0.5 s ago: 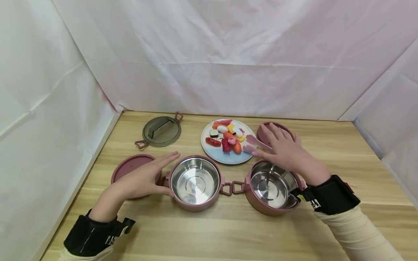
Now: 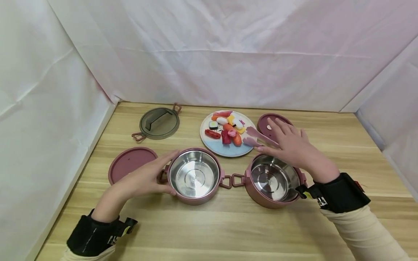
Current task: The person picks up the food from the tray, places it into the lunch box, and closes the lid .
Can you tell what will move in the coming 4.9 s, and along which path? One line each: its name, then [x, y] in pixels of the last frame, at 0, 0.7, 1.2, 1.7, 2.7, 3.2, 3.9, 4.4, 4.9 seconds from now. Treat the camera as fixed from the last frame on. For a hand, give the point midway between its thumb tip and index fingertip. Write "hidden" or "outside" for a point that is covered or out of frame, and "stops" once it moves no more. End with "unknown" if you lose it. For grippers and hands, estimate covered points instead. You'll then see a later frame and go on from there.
pink kitchen tongs: [263, 141] [263, 141] [263, 141] [268, 137] [264, 118] [253, 118] [246, 118] [249, 117] [237, 111]
right hand: [264, 134] [286, 136] [292, 150] [289, 158] [289, 141] [284, 141] [279, 142] [281, 141] [277, 141]

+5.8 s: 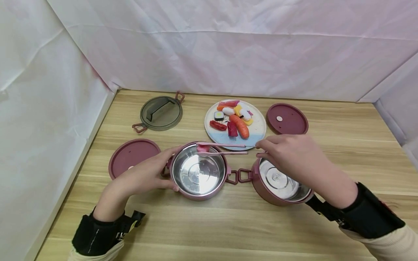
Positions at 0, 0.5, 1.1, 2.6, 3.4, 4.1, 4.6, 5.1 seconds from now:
pink kitchen tongs: [233, 149] [226, 150] [218, 152] [227, 119] [241, 124] [239, 122] [234, 129] [223, 153]
small round pink toy food: [203, 149] [199, 152] [195, 156] [192, 162] stops
red toy bacon strip: [218, 125] [218, 125] [218, 125] [218, 125] [218, 124] [215, 121] [203, 127] [194, 153]
right hand: [261, 152] [254, 153] [244, 150] [248, 119] [259, 129] [262, 129] [259, 134] [255, 155]

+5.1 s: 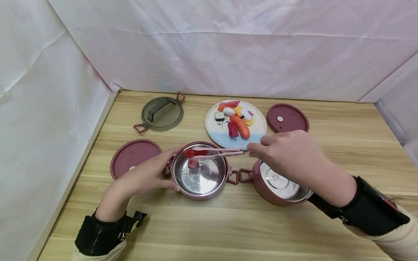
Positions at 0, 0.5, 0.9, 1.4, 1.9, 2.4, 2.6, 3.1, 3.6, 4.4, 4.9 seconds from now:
pink kitchen tongs: [223, 153] [220, 169] [218, 170] [218, 174] [217, 175] [224, 168] [228, 159] [246, 126] [255, 131] [247, 133] [248, 134]
red toy bacon strip: [195, 153] [193, 172] [191, 174] [191, 178] [190, 181] stops
right hand: [255, 155] [252, 167] [250, 169] [247, 173] [245, 174] [246, 168] [248, 158] [269, 138] [276, 142] [267, 144] [268, 146]

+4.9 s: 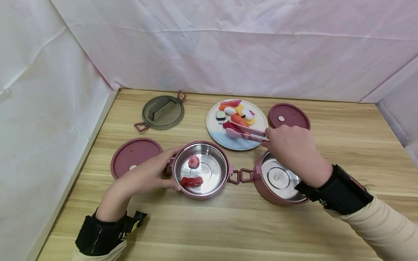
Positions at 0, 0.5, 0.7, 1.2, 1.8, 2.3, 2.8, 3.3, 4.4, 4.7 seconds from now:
pink kitchen tongs: [250, 134] [252, 133] [250, 133] [244, 134] [235, 149] [228, 152] [224, 159] [224, 162] [228, 157] [233, 153]
dark red toy meat slab: [231, 128] [230, 129] [227, 129] [213, 130] [205, 149] [202, 152] [198, 160] [197, 164] [196, 159] [196, 159]
right hand: [269, 146] [272, 141] [273, 140] [268, 141] [266, 154] [256, 158] [248, 162] [247, 163] [251, 161] [254, 158]

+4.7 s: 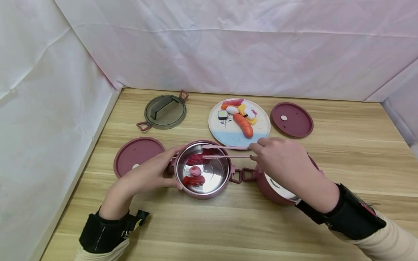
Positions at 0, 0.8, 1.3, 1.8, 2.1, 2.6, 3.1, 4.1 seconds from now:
pink kitchen tongs: [235, 152] [254, 124] [270, 112] [272, 116] [270, 118] [268, 118] [268, 118] [271, 111]
yellow and white egg sushi toy: [248, 114] [248, 114] [248, 114] [248, 114] [248, 114] [246, 112] [246, 112] [249, 103]
right hand: [255, 158] [272, 134] [291, 129] [293, 132] [290, 134] [288, 134] [285, 134] [293, 127]

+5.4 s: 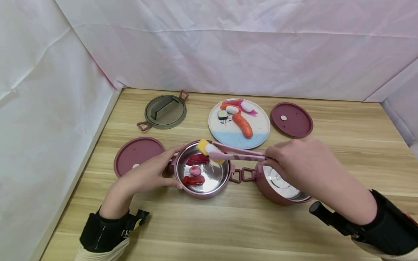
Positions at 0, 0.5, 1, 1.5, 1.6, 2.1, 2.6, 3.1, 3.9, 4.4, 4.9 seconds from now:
pink kitchen tongs: [242, 154] [236, 164] [237, 165] [239, 158] [242, 154] [276, 126] [297, 126] [297, 133] [296, 137] stops
yellow and white egg sushi toy: [210, 151] [206, 163] [210, 173] stops
right hand: [270, 166] [263, 175] [264, 174] [260, 165] [262, 161] [297, 147] [311, 143] [313, 151] [308, 153] stops

